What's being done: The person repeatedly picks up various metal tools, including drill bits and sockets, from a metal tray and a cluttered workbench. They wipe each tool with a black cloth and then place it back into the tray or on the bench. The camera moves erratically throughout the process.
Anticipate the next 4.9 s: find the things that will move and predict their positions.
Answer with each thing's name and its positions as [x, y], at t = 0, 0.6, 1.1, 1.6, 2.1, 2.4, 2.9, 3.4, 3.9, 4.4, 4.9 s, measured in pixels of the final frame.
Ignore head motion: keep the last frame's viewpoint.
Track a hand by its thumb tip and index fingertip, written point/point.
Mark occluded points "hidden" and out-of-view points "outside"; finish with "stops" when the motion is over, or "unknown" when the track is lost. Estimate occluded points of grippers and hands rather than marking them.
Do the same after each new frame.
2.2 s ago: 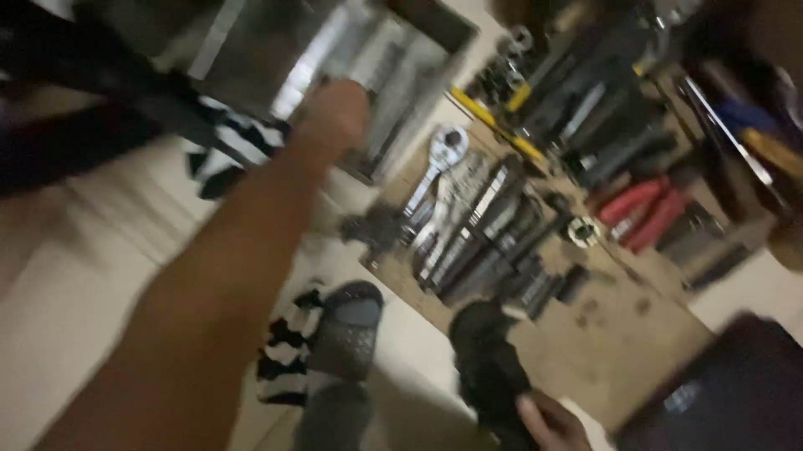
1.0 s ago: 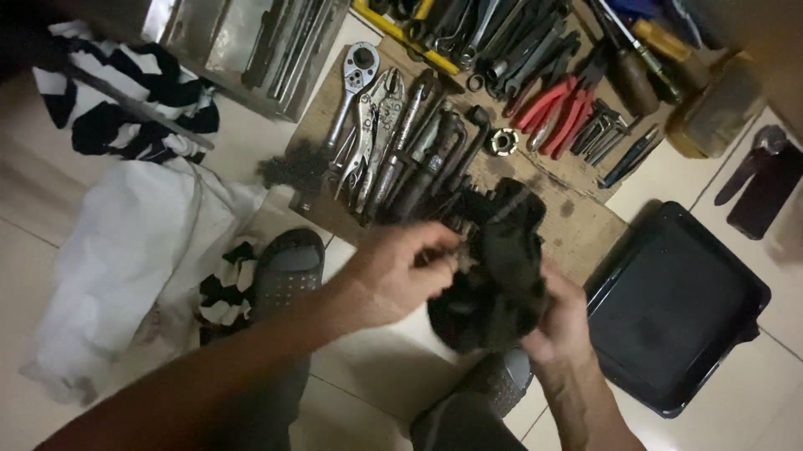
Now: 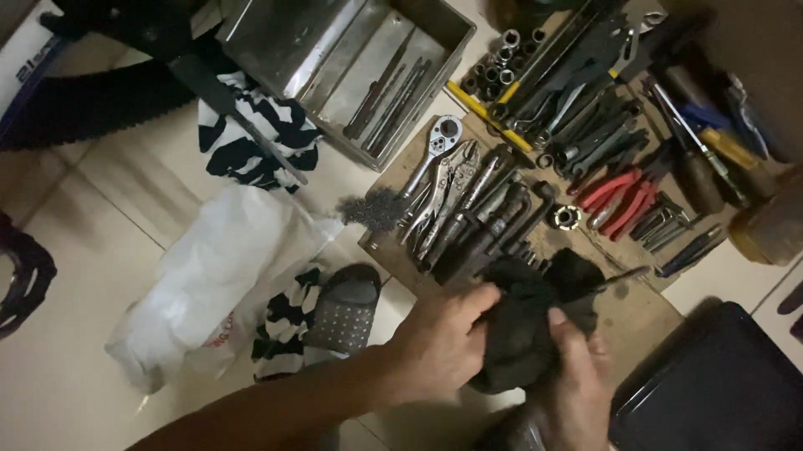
black cloth: [529, 323] [530, 338] [551, 353] [569, 356] [555, 353] [554, 347] [558, 351] [563, 348] [568, 345] [566, 346] [590, 338]
long drill bit: [571, 293] hidden hidden [522, 374] [495, 372] [496, 369] [505, 366] [514, 363] [516, 364] [517, 358] [528, 346]
left hand: [494, 317]/[493, 322] [504, 337]/[494, 351] [508, 360]/[508, 379] [521, 357]/[504, 383] [512, 359]/[505, 381] [503, 365]/[501, 368] [507, 367]/[501, 383] [511, 359]/[509, 383] [503, 359]/[503, 387] [501, 354]/[504, 379] [500, 352]/[510, 384]
right hand: [555, 311]/[549, 288] [558, 311]/[540, 291] [573, 334]/[561, 326] [595, 334]/[585, 323] [582, 333]/[571, 323] [574, 331]/[572, 346] [583, 329]/[570, 319] [594, 320]/[582, 317] [605, 323]/[590, 304] [604, 320]/[592, 309] [645, 323]/[631, 313]

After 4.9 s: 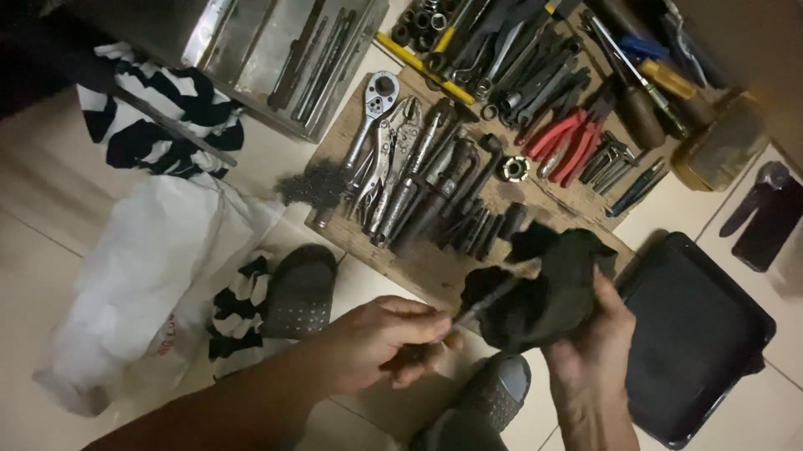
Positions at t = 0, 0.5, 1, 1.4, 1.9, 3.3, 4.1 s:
black cloth: [540, 291] [491, 301] [481, 308] [489, 308] [501, 305] [519, 308] [509, 290]
long drill bit: [474, 309] [506, 266] hidden hidden hidden [468, 285] [487, 293]
left hand: [447, 321]/[460, 351] [465, 301]/[465, 325] [437, 316]/[439, 317] [452, 338]/[449, 330] [454, 332]/[457, 321] [439, 309]/[451, 324] [453, 331]/[454, 347]
right hand: [590, 267]/[577, 260] [506, 267]/[501, 274] [484, 276]/[486, 281] [496, 287]/[495, 295] [516, 274]/[503, 282] [557, 286]/[545, 267] [543, 255]/[529, 251]

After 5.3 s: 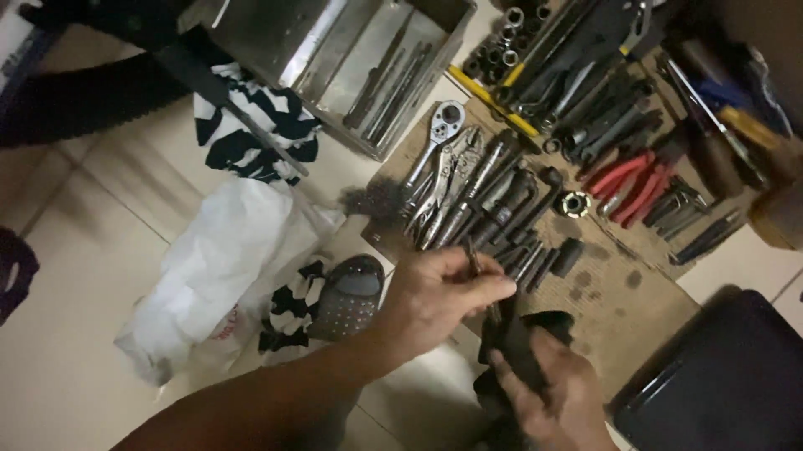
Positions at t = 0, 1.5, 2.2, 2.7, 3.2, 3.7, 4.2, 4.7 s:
black cloth: [521, 363] [518, 347] [524, 342] [530, 332] [514, 315] [562, 289] [510, 330] [550, 312]
long drill bit: [483, 286] hidden [397, 75] stops
small silver wrench: hidden hidden hidden [515, 259] [512, 262] [509, 264] [502, 282] [509, 254]
left hand: [503, 289]/[500, 289] [419, 87]/[395, 81] [370, 105]/[356, 99] [502, 284]/[505, 278] [498, 310]/[501, 301] [482, 280]/[487, 282] [508, 294]/[516, 286] [508, 272]/[512, 281]
right hand: [493, 357]/[502, 359] [497, 363]/[526, 340] [520, 357]/[529, 339] [562, 324]/[571, 303] [515, 307]/[512, 306] [579, 288]/[573, 278] [524, 313]/[515, 314] [565, 304]/[555, 296]

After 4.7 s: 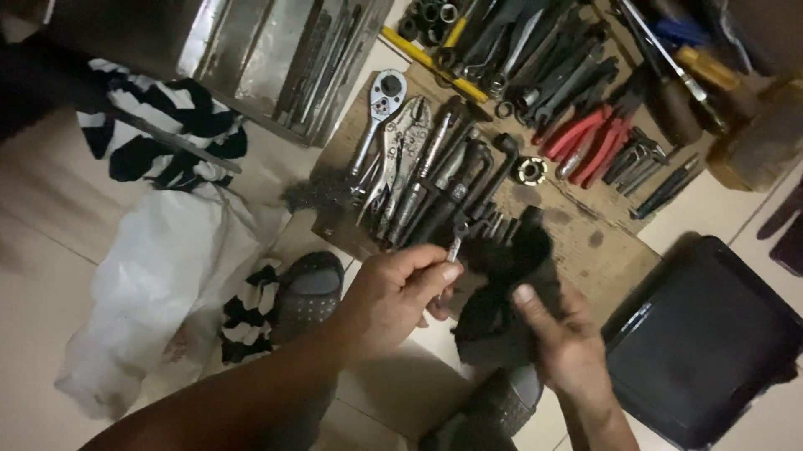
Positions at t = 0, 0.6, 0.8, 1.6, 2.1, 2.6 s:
black cloth: [506, 301] [495, 326] [500, 324] [512, 309] [478, 341] [487, 337]
small silver wrench: [455, 248] [455, 307] [467, 309] [488, 283] hidden hidden
left hand: [455, 269]/[462, 275] [436, 301]/[421, 316] [449, 309]/[439, 319] [460, 294]/[443, 326] [295, 50]/[291, 86] [308, 76]/[310, 93]
right hand: [520, 291]/[510, 281] [474, 323]/[498, 330] [494, 325]/[505, 325] [552, 272]/[520, 264] [502, 282]/[513, 289] [495, 327]/[503, 310]

